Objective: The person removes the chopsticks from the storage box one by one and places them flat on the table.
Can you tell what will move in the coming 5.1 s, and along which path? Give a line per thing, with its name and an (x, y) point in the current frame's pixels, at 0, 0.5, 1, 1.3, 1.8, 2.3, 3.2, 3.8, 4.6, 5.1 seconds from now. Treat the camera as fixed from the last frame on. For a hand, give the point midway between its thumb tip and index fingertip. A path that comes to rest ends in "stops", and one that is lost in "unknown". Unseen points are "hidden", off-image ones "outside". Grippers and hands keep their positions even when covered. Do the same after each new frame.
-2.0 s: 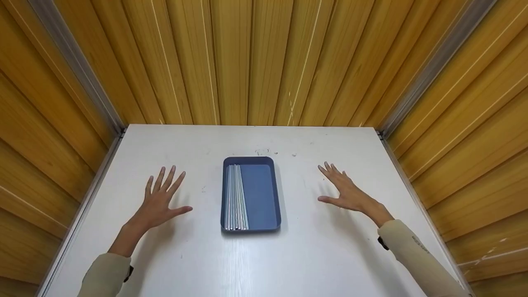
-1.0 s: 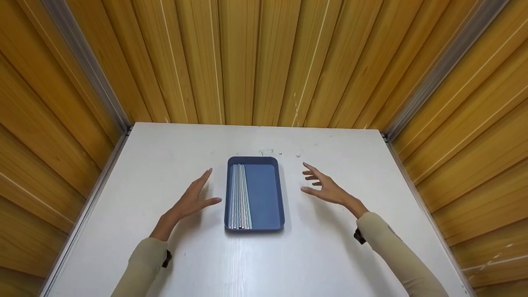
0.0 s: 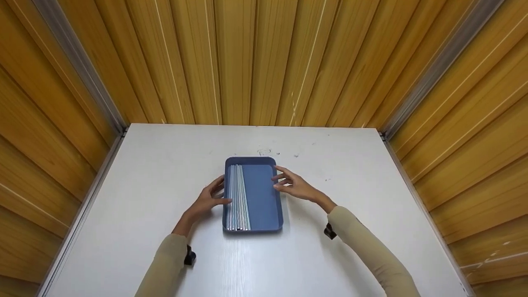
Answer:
pale green chopstick: (245, 196) (245, 196) (245, 196) (245, 197) (248, 196) (249, 195) (252, 190) (258, 189) (269, 188) (281, 182)
right hand: (279, 179) (261, 181) (251, 187) (248, 189) (250, 190) (251, 189) (254, 183) (259, 181) (269, 178) (283, 174)

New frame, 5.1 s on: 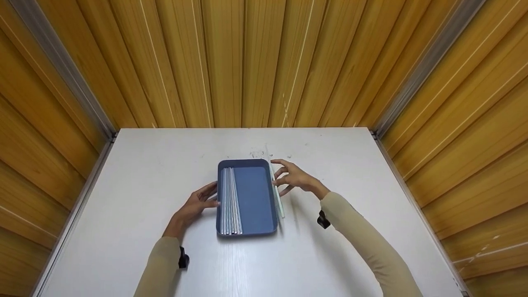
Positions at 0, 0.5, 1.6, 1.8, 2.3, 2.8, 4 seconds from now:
pale green chopstick: (275, 183) (288, 179) (295, 192) stops
right hand: (276, 175) (289, 172) (298, 186) (298, 189) (297, 188) (295, 189) (268, 177)

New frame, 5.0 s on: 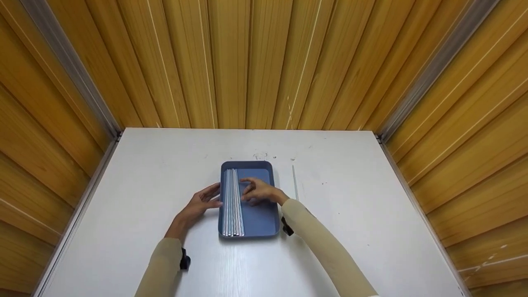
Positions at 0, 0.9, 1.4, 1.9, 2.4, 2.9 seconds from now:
light blue chopstick: (240, 202) (243, 201) (245, 201) (247, 199) (251, 194) (269, 188)
right hand: (245, 193) (245, 194) (245, 196) (249, 193) (253, 187) (271, 180)

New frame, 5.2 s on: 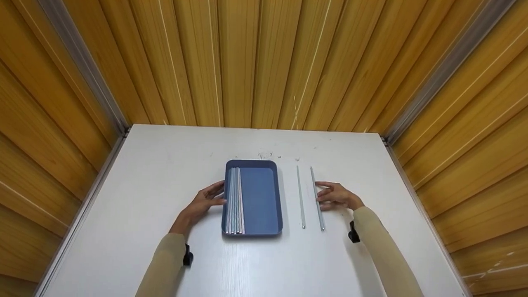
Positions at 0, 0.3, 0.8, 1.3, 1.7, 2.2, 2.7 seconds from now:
right hand: (322, 195) (322, 195) (321, 195) (320, 195) (324, 186) (295, 171) (265, 176)

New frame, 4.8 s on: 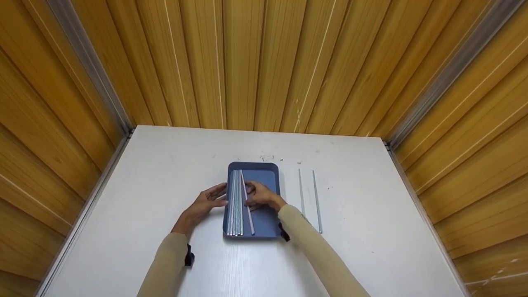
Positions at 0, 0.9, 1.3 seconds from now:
right hand: (248, 197) (254, 191) (256, 189)

